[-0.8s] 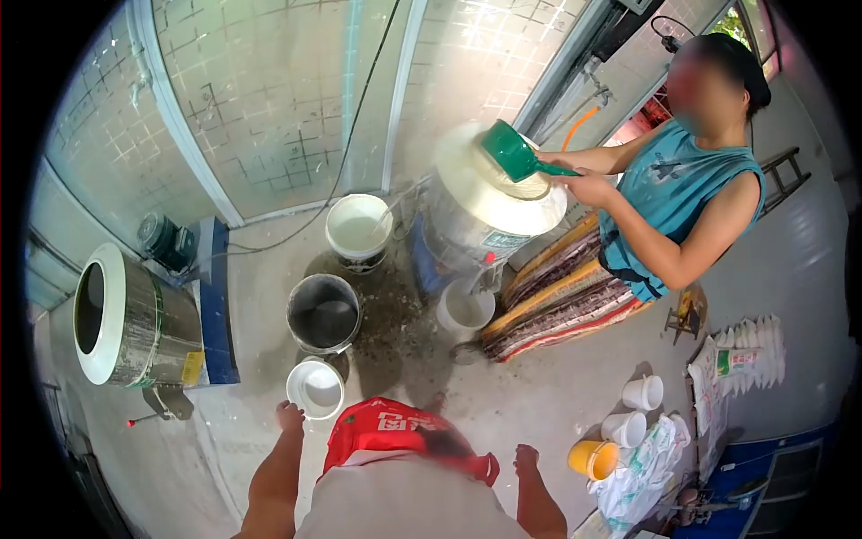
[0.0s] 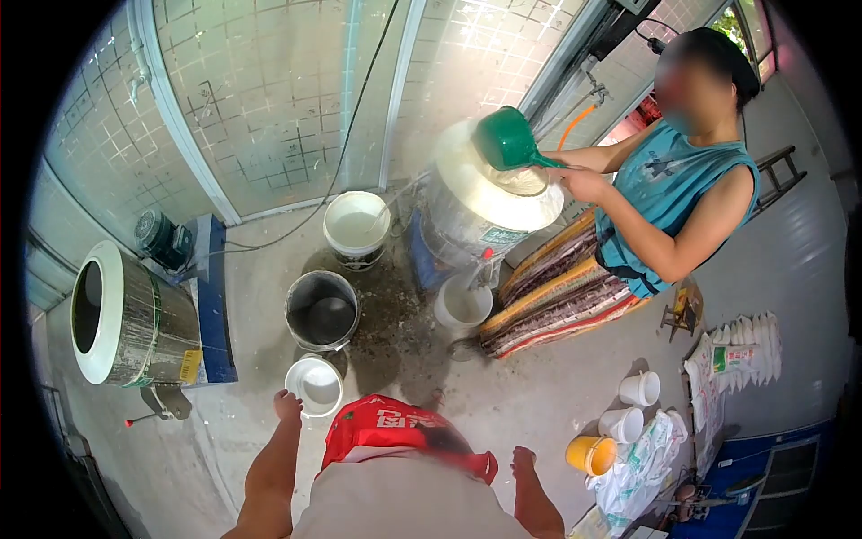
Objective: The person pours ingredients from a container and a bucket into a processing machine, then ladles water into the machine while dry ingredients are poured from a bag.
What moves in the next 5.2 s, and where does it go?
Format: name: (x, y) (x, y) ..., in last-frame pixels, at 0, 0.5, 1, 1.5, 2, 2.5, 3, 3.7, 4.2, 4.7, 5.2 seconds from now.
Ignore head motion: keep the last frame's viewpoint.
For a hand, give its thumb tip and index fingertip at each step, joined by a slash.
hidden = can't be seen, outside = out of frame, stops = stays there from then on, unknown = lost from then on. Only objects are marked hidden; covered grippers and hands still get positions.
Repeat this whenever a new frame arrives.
green plastic ladle: (509, 140) (509, 128) (518, 131) (524, 134) (485, 181) (485, 290) (416, 256) (366, 235) stops
left hand: (292, 395)/(288, 390) (290, 399)/(286, 395) (288, 402)/(285, 397) (289, 399)/(285, 394) (286, 398)/(284, 393) (288, 404)/(284, 399) (295, 417)/(291, 411) (328, 475)/(321, 470) (333, 473)/(325, 466) (336, 476)/(326, 468) (343, 471)/(335, 462)
right hand: (513, 464)/(513, 462) (512, 453)/(510, 451) (502, 467)/(504, 462) (507, 461)/(504, 458) (511, 454)/(509, 458) (512, 466)/(512, 463) (514, 455)/(513, 453) (527, 457)/(526, 453) (524, 447)/(523, 449) (525, 455)/(523, 456) (532, 452)/(530, 454)

